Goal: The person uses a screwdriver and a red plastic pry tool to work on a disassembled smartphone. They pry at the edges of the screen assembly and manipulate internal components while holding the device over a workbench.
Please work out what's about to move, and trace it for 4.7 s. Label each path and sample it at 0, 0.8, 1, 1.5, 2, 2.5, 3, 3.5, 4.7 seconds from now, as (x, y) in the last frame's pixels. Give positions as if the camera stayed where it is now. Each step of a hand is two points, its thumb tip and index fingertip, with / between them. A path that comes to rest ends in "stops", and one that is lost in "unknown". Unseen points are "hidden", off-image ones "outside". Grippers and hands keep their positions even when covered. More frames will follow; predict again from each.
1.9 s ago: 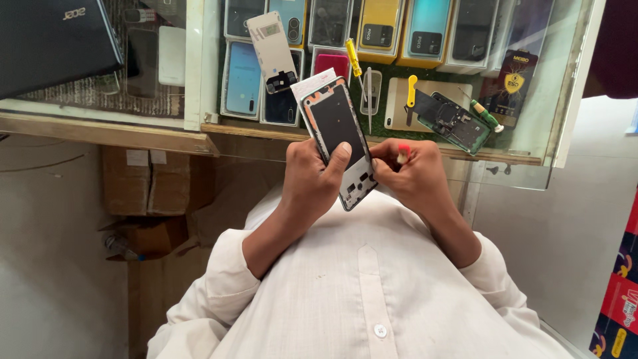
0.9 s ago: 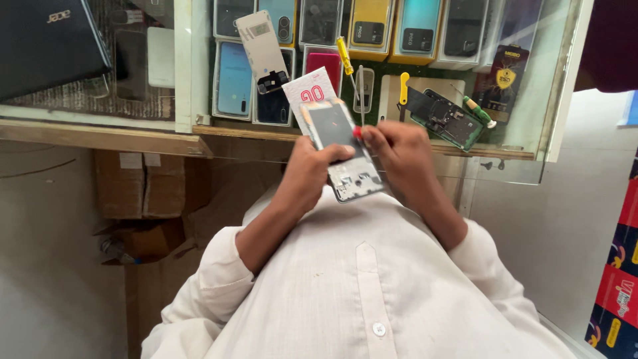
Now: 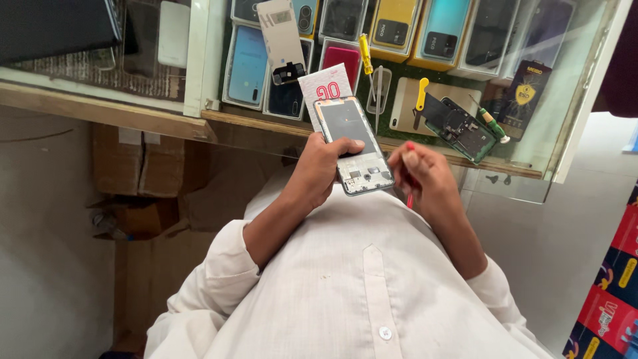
disassembled smartphone frame: (354, 146) (380, 168) (389, 208) (353, 201) (328, 193) (324, 168) (319, 154) stops
red plastic brush tool: (410, 172) (446, 170) (434, 168) (414, 147) (372, 142) (411, 103) (412, 102) (417, 124) (408, 111)
yellow-handled screwdriver: (368, 68) (368, 68) (368, 68) (368, 68) (368, 68) (368, 68) (368, 68) (370, 66) (381, 164)
left hand: (358, 143)/(360, 135) (302, 120)/(363, 125) (378, 162)/(405, 160) (365, 179)/(379, 165) (341, 171)/(361, 165) (332, 147)/(353, 140) (323, 138)/(335, 138) (329, 138)/(329, 146) (335, 137)/(332, 143)
right hand: (409, 155)/(394, 166) (432, 159)/(427, 169) (416, 165)/(419, 175) (407, 130)/(394, 131) (352, 150)/(359, 142) (397, 96)/(399, 92) (399, 97)/(405, 83) (372, 78)/(378, 55) (373, 162)/(378, 157)

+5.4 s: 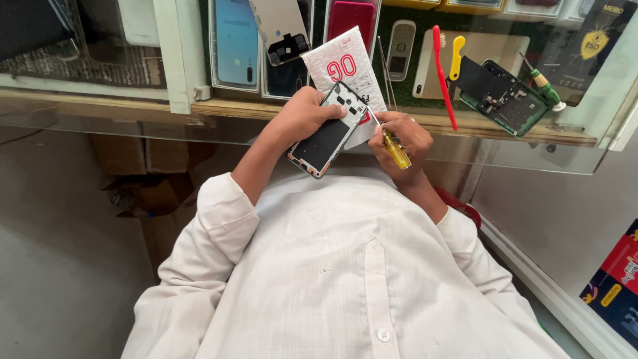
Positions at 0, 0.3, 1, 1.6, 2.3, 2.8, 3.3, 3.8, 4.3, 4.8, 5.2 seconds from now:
yellow-handled screwdriver: (390, 142) (394, 139) (392, 136) (391, 133) (388, 132) (384, 127) (385, 125) (387, 129) (378, 120) (384, 128) (377, 122)
left hand: (344, 111)/(341, 119) (343, 112)/(338, 120) (344, 111)/(337, 118) (346, 106)/(340, 112) (348, 105)/(342, 108) (347, 107)/(341, 113) (348, 107)/(340, 109) (347, 106)/(340, 108) (348, 106)/(340, 112) (349, 108)/(342, 109) (348, 104)/(344, 104)
right hand: (378, 128)/(383, 128) (379, 123)/(384, 126) (377, 121)/(379, 122) (376, 115)/(378, 117) (376, 112)/(378, 114) (375, 112)/(374, 107) (374, 111)/(376, 110) (374, 111)/(377, 110) (370, 105)/(372, 105) (372, 108)/(373, 106) (366, 105)/(367, 101)

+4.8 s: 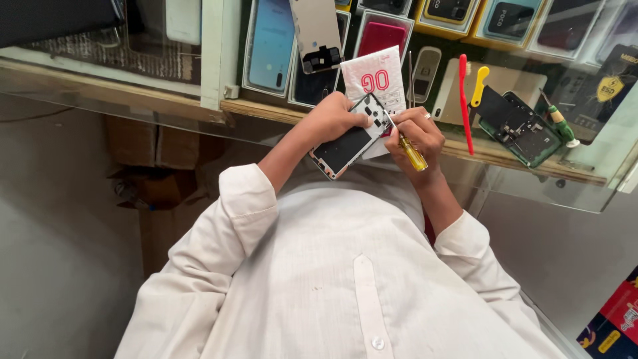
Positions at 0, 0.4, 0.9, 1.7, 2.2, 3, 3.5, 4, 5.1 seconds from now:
yellow-handled screwdriver: (405, 145) (399, 137) (402, 139) (396, 129) (399, 127) (397, 124) (404, 130) stops
right hand: (392, 125)/(394, 123) (388, 122)/(390, 118) (388, 119)/(390, 118) (386, 113)/(387, 109) (385, 110)/(387, 109) (386, 108)/(386, 106) (390, 114)/(393, 116) (389, 117)/(394, 117) (388, 111)/(392, 112)

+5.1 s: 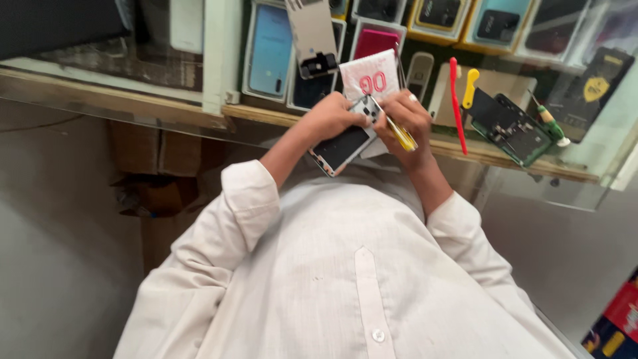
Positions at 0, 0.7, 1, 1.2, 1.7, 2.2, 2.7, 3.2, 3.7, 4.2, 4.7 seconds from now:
disassembled smartphone frame: (345, 136) (344, 136) (346, 134) (351, 134) (353, 145) (379, 192) (400, 225) (401, 221) (401, 213) (404, 209) (413, 205)
red plastic brush tool: (457, 106) (457, 106) (457, 106) (457, 106) (461, 82) (471, 93) (454, 119) (469, 107) (472, 122) (487, 126) (455, 119)
yellow-handled screwdriver: (396, 130) (392, 126) (392, 129) (417, 119) (429, 72) (442, 73) stops
left hand: (366, 121)/(360, 123) (364, 122)/(353, 124) (364, 120)/(355, 124) (368, 120)/(363, 123) (364, 122)/(372, 121) (388, 160)/(411, 151) (413, 193)/(427, 176) (413, 190)/(431, 173) (410, 180)/(424, 158) (411, 175)/(423, 151) (426, 178)/(436, 153)
right hand: (383, 114)/(386, 114) (377, 112)/(382, 113) (379, 111)/(384, 114) (401, 101)/(405, 109) (423, 78)/(443, 91) (468, 89)/(469, 83) (416, 142)/(432, 136) (429, 130)/(455, 125) (435, 121)/(455, 128) (461, 113)/(461, 127) (433, 122)/(446, 131)

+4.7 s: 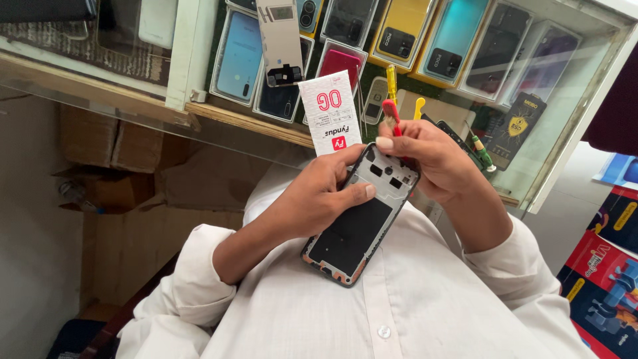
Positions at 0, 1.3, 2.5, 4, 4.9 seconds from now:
disassembled smartphone frame: (360, 214) (367, 219) (356, 222) (361, 218) (327, 181)
red plastic brush tool: (401, 140) (412, 139) (424, 133) (455, 162) (423, 86)
left hand: (372, 190)/(383, 168) (381, 193)/(392, 169) (368, 190)/(381, 171) (366, 187)/(374, 168) (326, 160)/(334, 164)
right hand: (383, 140)/(394, 150) (384, 141)/(390, 148) (374, 154)/(394, 143) (407, 160)/(425, 163) (408, 93)/(422, 75)

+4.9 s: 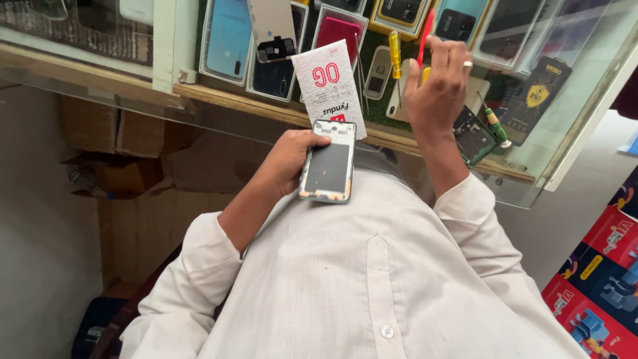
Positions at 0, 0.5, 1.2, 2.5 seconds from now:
yellow-handled screwdriver: (397, 70) (418, 66) (383, 138) (386, 136)
right hand: (413, 62)/(429, 40) (414, 65)/(426, 59) (371, 135)/(377, 130) (372, 130)/(372, 126)

